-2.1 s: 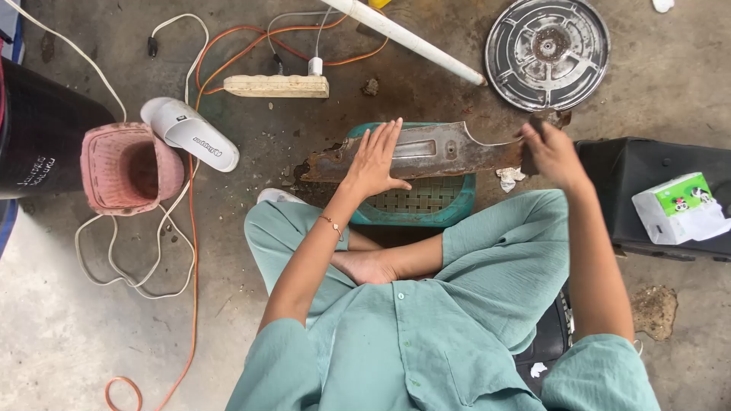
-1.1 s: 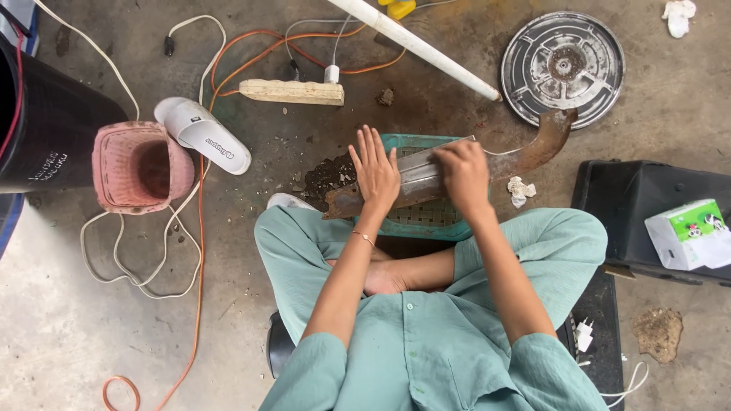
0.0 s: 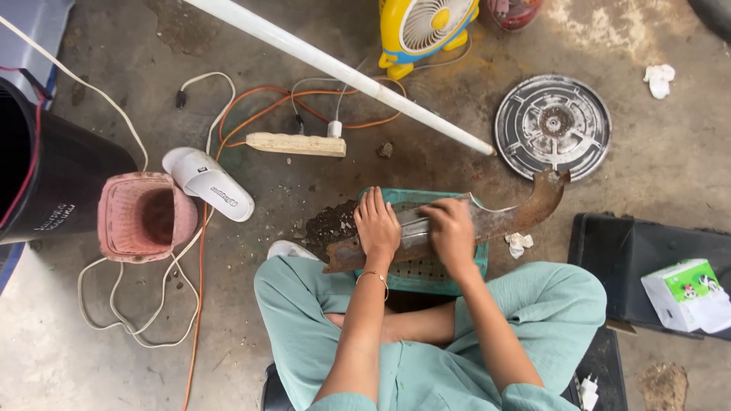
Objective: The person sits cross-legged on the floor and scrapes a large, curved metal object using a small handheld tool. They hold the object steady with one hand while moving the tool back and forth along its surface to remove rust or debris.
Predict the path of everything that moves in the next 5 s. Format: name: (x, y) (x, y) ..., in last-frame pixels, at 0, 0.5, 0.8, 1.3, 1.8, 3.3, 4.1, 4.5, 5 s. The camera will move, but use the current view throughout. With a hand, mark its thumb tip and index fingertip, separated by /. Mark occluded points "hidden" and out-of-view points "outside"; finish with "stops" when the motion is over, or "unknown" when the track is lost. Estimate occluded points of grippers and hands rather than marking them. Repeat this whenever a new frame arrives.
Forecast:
small dark piece of sandpaper: (425, 215) (433, 214) (424, 214) (416, 218) (412, 220) (443, 204) (416, 217) stops
right hand: (434, 215)/(422, 211) (442, 214)/(431, 212) (432, 215)/(422, 211) (425, 219)/(416, 216) (421, 222)/(410, 218) (451, 205)/(440, 201) (427, 217)/(416, 216) stops

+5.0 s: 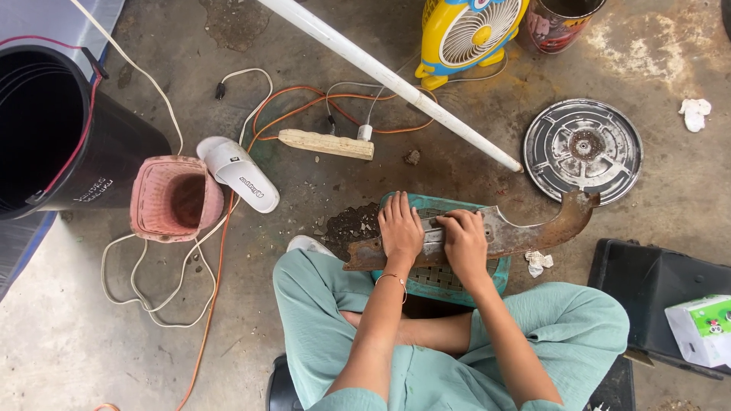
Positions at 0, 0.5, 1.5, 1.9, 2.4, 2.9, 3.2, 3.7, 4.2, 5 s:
small dark piece of sandpaper: (436, 221) (437, 221) (454, 217) (444, 220) (441, 218) (451, 214) (477, 211) (474, 208) (479, 209) (443, 220)
right hand: (448, 225)/(437, 221) (448, 223)/(438, 219) (464, 217)/(452, 214) (455, 223)/(445, 217) (451, 220)/(440, 216) (461, 215)/(449, 211) (487, 211)/(479, 203) (485, 208)/(474, 201) (488, 211)/(480, 202) (450, 222)/(440, 218)

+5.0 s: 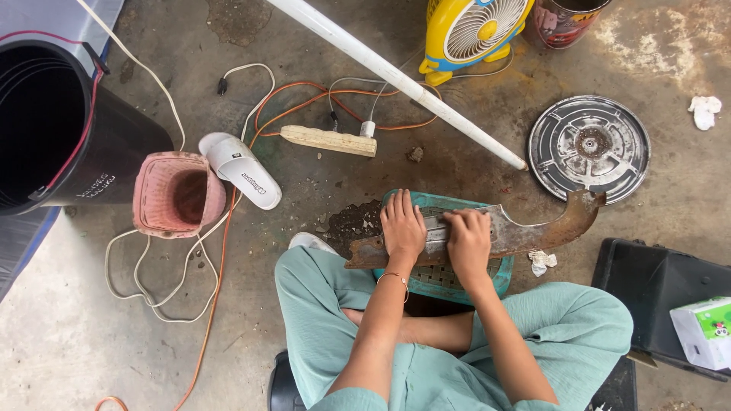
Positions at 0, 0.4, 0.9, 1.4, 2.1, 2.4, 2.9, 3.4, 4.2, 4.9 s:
small dark piece of sandpaper: (445, 219) (475, 208) (440, 231) (480, 209) (458, 230) (470, 210) (453, 245) (468, 210) (468, 218) (454, 235)
right hand: (453, 222)/(443, 218) (486, 207)/(475, 201) (450, 237)/(440, 228) (485, 210)/(479, 205) (466, 233)/(458, 230) (477, 210)/(470, 205) (459, 249)/(452, 245) (475, 211)/(468, 206) (476, 221)/(469, 216) (464, 238)/(455, 235)

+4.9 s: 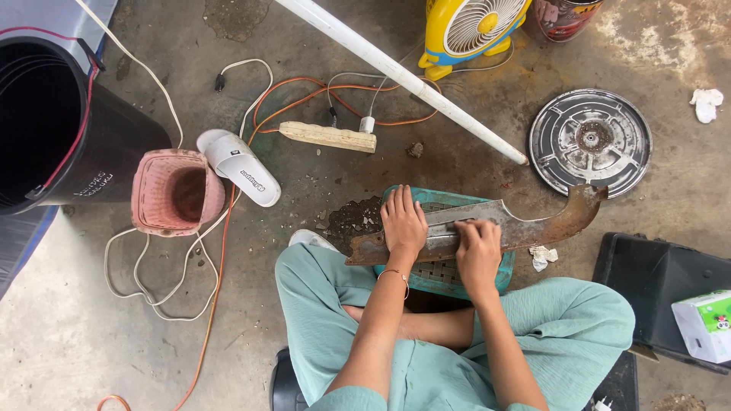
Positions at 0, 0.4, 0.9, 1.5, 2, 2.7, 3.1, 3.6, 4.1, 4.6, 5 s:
small dark piece of sandpaper: (455, 228) (469, 204) (455, 222) (469, 202) (481, 208) (454, 213) (483, 204) (479, 205) (481, 203) (480, 203) (454, 210)
right hand: (465, 231)/(456, 228) (476, 205)/(470, 200) (465, 224)/(458, 221) (476, 202)/(471, 197) (488, 210)/(482, 204) (462, 213)/(454, 209) (490, 206)/(486, 199) (489, 206)/(483, 200) (490, 205)/(484, 197) (488, 203)/(482, 198) (462, 209)/(455, 208)

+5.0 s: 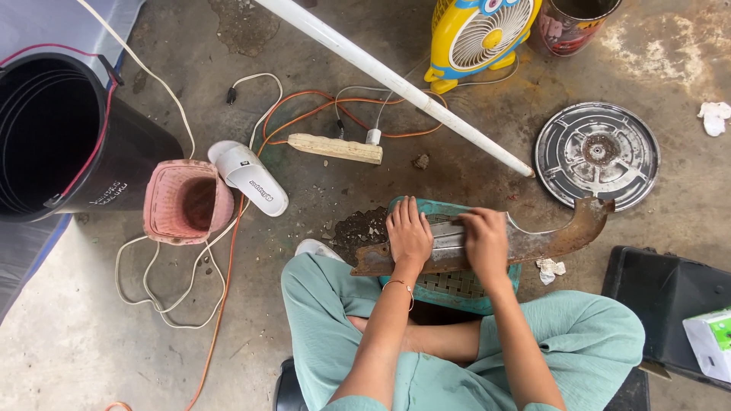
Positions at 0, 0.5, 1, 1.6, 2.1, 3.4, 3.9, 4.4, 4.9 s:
small dark piece of sandpaper: (459, 221) (457, 223) (439, 229) (442, 227) (444, 227) (467, 218) (483, 216) (443, 237) (470, 220)
right hand: (467, 221)/(460, 219) (466, 222)/(457, 220) (448, 228)/(439, 227) (453, 226)/(444, 224) (453, 227)/(443, 225) (477, 219)/(468, 215) (491, 217)/(485, 211) (452, 239)/(443, 234) (479, 222)/(470, 217)

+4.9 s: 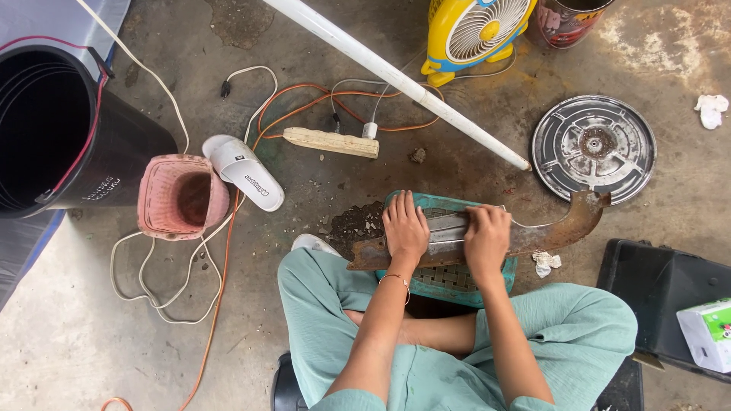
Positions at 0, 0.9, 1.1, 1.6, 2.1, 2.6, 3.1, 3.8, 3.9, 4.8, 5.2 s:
small dark piece of sandpaper: (466, 215) (465, 215) (448, 229) (467, 218) (480, 217) (446, 241) (484, 214) (476, 212) (476, 212) (473, 209) (445, 245)
right hand: (475, 217)/(467, 212) (473, 217)/(466, 211) (457, 233)/(448, 227) (476, 221)/(469, 217) (489, 217)/(481, 213) (453, 242)/(445, 239) (492, 215)/(486, 210) (487, 212)/(480, 208) (486, 214)/(479, 209) (482, 211)/(476, 206) (453, 249)/(444, 245)

